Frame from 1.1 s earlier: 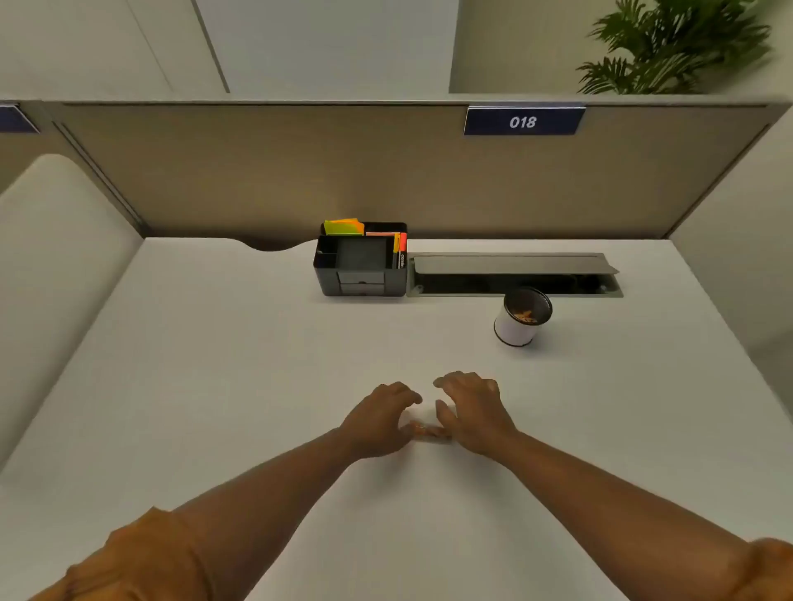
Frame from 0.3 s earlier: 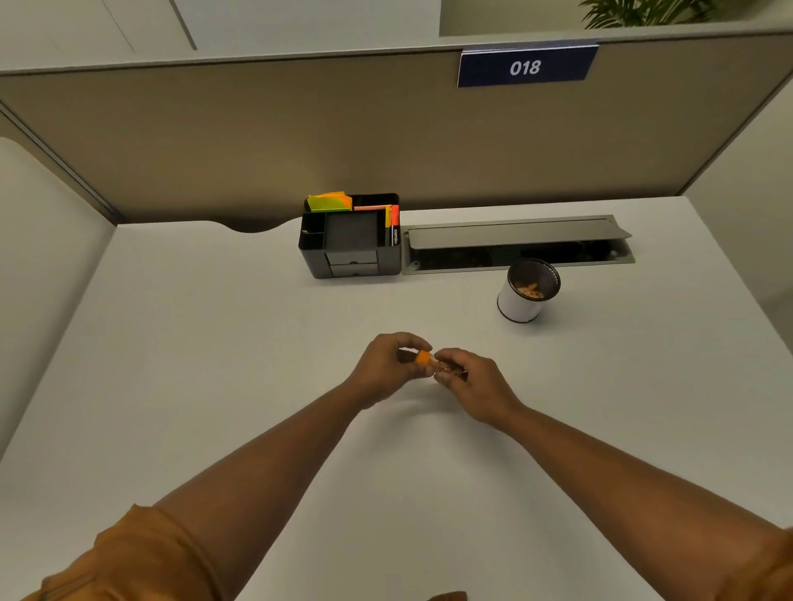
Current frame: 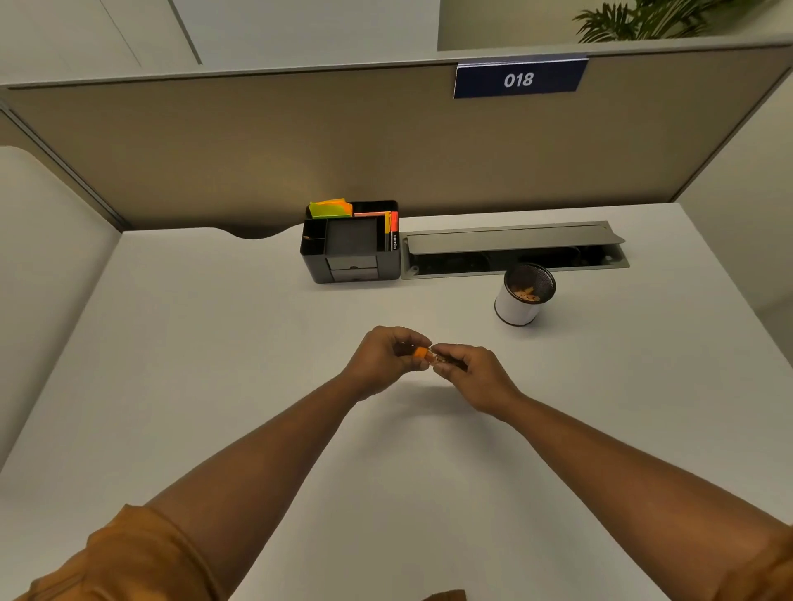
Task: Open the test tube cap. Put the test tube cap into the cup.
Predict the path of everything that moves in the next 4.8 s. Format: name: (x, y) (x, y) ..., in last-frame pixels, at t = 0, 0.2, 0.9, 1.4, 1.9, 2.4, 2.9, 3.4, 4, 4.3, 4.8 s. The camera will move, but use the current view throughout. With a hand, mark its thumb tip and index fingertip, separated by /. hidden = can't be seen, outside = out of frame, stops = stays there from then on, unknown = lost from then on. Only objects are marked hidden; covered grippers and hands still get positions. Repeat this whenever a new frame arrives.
clear test tube: (442, 359) (441, 358) (438, 349) (474, 325) (544, 289) (547, 287) (541, 287) (541, 286) (546, 263) (546, 263) (548, 284)
orange test tube cap: (421, 353) (420, 351) (418, 337) (431, 344) (452, 333) (452, 332) (452, 334) (452, 333) (450, 329) (449, 331) (453, 321)
left hand: (424, 366)/(429, 347) (423, 363)/(428, 346) (424, 347)/(423, 331) (440, 349)/(434, 340) (457, 334)/(452, 331) (457, 334)/(453, 331) (457, 336)/(453, 333) (457, 336)/(453, 333) (455, 334)/(451, 330) (454, 333)/(450, 330) (461, 326)/(455, 319)
right hand: (437, 367)/(432, 349) (435, 364)/(431, 345) (440, 362)/(436, 343) (479, 336)/(477, 317) (544, 300)/(555, 281) (547, 296)/(556, 279) (542, 295)/(551, 278) (539, 293)/(550, 272) (541, 270)/(554, 254) (540, 269)/(548, 256) (553, 289)/(569, 284)

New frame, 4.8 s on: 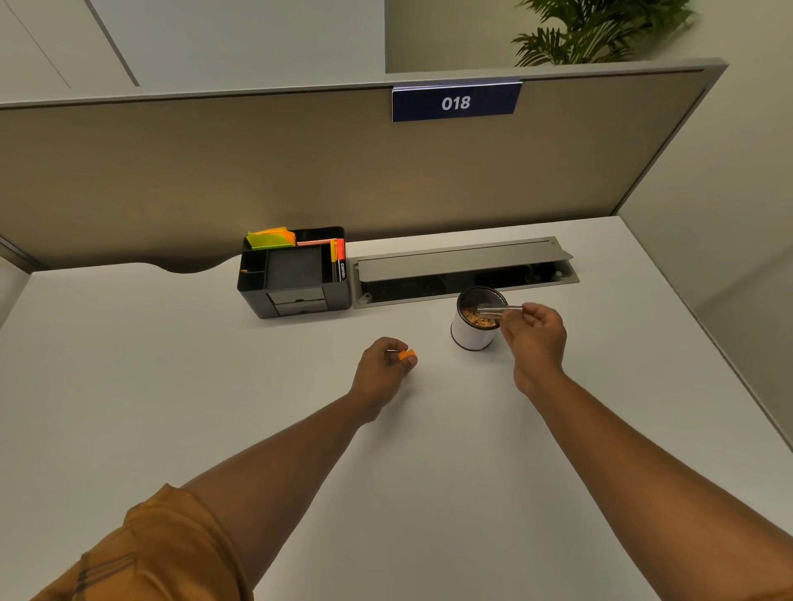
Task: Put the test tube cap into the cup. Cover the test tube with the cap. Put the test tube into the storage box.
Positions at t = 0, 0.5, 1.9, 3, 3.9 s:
clear test tube: (499, 310) (430, 366) (391, 410) (334, 304) (296, 273)
orange test tube cap: (405, 354) (390, 371) (366, 403) (312, 298) (276, 274)
left hand: (415, 359)/(408, 351) (387, 378)/(387, 361) (355, 407)/(361, 397) (309, 399)/(310, 385) (298, 356)/(305, 349)
right hand: (506, 314)/(521, 307) (444, 368)/(448, 355) (402, 417)/(408, 406) (343, 309)/(341, 307) (312, 276)/(304, 272)

